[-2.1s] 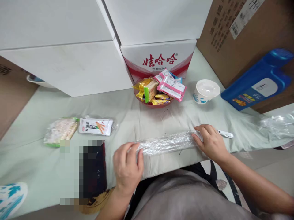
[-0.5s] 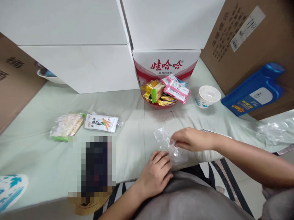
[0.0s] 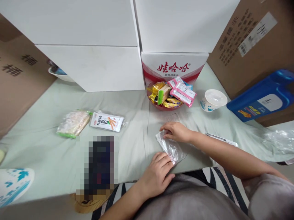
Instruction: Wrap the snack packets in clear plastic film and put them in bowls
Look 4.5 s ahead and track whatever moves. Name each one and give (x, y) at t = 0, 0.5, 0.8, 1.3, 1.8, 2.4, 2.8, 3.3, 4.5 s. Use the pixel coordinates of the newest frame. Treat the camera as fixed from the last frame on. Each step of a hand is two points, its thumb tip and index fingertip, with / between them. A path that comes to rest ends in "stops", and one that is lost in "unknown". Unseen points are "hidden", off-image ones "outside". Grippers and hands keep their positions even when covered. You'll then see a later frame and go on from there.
clear plastic film: (171, 147) (171, 145) (169, 145) (166, 146) (165, 150) (163, 147) (160, 148) (165, 148) hidden
clear plastic film: (109, 122) (109, 122) (109, 122) (109, 122) (109, 122) (109, 122) (109, 122) (109, 122) (115, 124)
left hand: (174, 173)/(176, 166) (168, 168)/(175, 161) (164, 164)/(168, 160) (162, 160)/(164, 158) (156, 155)/(163, 147) (158, 155)/(163, 152) (154, 154)/(160, 150) (155, 154)/(160, 150) (100, 134)/(114, 124)
right hand: (164, 138)/(160, 131) (168, 132)/(168, 130) (173, 131)/(171, 128) (175, 162)/(166, 155) (169, 148)/(165, 147) (167, 140)/(168, 137) (165, 151)/(158, 144) (170, 151)/(164, 147) (217, 130)/(214, 123)

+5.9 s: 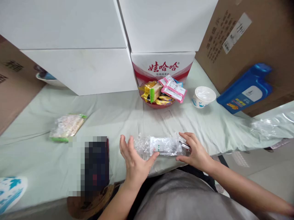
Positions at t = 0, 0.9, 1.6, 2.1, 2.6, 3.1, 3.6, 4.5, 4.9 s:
clear plastic film: (158, 145) (164, 148) (162, 148) (158, 159) (165, 156) (167, 158) (163, 153) (162, 151) (161, 148)
white snack packets: (164, 146) (164, 147) (165, 148) (166, 148) (164, 147) (164, 146) (163, 141) (160, 141) (161, 134)
silver utility knife: (185, 145) (176, 145) (199, 136) (204, 136) stops
left hand: (156, 150)/(132, 136) (168, 158)/(171, 151) (144, 143)/(146, 140) (132, 182)/(145, 187) (149, 162)/(156, 158) (154, 154)/(157, 147) (158, 162)/(161, 152) (160, 163)/(156, 155) (162, 164)/(160, 157)
right hand: (177, 157)/(179, 134) (176, 146)/(170, 142) (194, 135)/(192, 130) (187, 131)/(185, 132) (180, 150)/(172, 148) (180, 162)/(174, 157) (171, 150)/(166, 138) (163, 151)/(157, 136) (170, 137)/(164, 132)

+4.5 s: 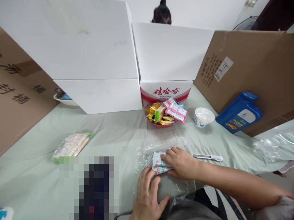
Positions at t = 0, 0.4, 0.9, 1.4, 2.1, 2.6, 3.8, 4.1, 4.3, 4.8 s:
clear plastic film: (166, 174) (166, 171) (164, 168) (164, 166) (164, 167) (165, 168) (167, 172) (165, 167) (163, 171) (157, 174)
white snack packets: (164, 162) (165, 154) (153, 89) (158, 99) stops
pink and white snack packets: (176, 112) (176, 112) (176, 112) (176, 112) (174, 107) (174, 99) (168, 101) stops
left hand: (164, 189)/(160, 180) (167, 191)/(164, 182) (169, 192)/(164, 184) (167, 195)/(164, 184) (168, 192)/(165, 182) (167, 191)/(164, 184) (160, 218)/(159, 185) outside/(153, 200) (139, 203)/(143, 208) (130, 179)/(129, 178)
right hand: (168, 175)/(161, 156) (174, 158)/(168, 152) (164, 91)/(156, 86) (162, 99)/(158, 94) (173, 113)/(175, 103) (169, 104)/(175, 100) (197, 184)/(195, 190) (202, 181)/(200, 184) (198, 173)/(192, 173) (181, 155)/(179, 151)

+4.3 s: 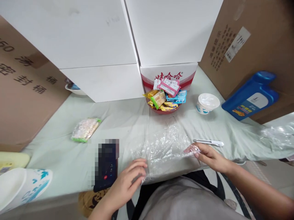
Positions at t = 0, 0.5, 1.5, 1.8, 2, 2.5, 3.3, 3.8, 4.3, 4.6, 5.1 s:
clear plastic film: (162, 152) (158, 155) (161, 151) (160, 151) (160, 150) (172, 150) (166, 150) (167, 149) (168, 147) (170, 149) (172, 156)
left hand: (141, 175)/(144, 178) (133, 157)/(133, 156) (140, 151)/(137, 148) (138, 151)/(135, 146) (137, 152)/(134, 145) (142, 151)/(135, 144) (154, 167)/(160, 167) (150, 144)/(146, 140) (159, 152)/(159, 150) (153, 165)/(152, 159) (147, 173)/(152, 172)
right hand: (194, 154)/(189, 154) (181, 140)/(180, 136) (181, 136)/(182, 134) (181, 133)/(179, 133) (180, 132)/(178, 129) (192, 129)/(191, 127) (182, 144)/(179, 136) (184, 147)/(181, 135) (185, 147)/(182, 134) (194, 150)/(192, 135) (209, 167)/(202, 165)

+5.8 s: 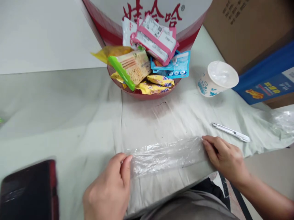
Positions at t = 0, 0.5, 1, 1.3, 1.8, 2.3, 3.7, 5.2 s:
clear plastic film: (165, 156) (167, 155) (162, 156) (162, 155) (168, 153) (172, 154) (147, 164) (145, 166)
left hand: (128, 161)/(125, 157) (128, 157)/(119, 156) (145, 188)/(153, 182) (143, 177)/(143, 165) (142, 178)/(141, 170) (165, 186)/(168, 170) (160, 190)/(165, 179) (138, 195)/(141, 180)
right hand: (205, 143)/(202, 139) (205, 140)/(205, 134) (169, 191)/(163, 154) (175, 190)/(168, 150) (206, 145)/(205, 136) (210, 145)/(212, 137) (169, 174)/(157, 165) (159, 209)/(150, 160)

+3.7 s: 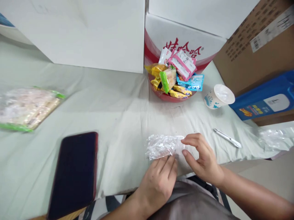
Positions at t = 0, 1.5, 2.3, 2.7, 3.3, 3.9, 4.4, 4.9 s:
clear plastic film: (166, 147) (163, 150) (183, 155) (177, 146) (179, 144) (176, 145) (218, 92) hidden
left hand: (173, 170)/(178, 162) (158, 169)/(160, 159) (177, 172)/(180, 161) (173, 170)/(176, 157) (178, 172)/(179, 157) (175, 171)/(176, 159) (174, 171)/(176, 161) (161, 204)/(170, 193)
right hand: (185, 152)/(181, 143) (171, 184)/(167, 146) (196, 172)/(187, 169) (182, 142)/(178, 139) (185, 131)/(184, 129) (177, 153)/(170, 145) (220, 93)/(214, 92) (216, 93)/(216, 95)

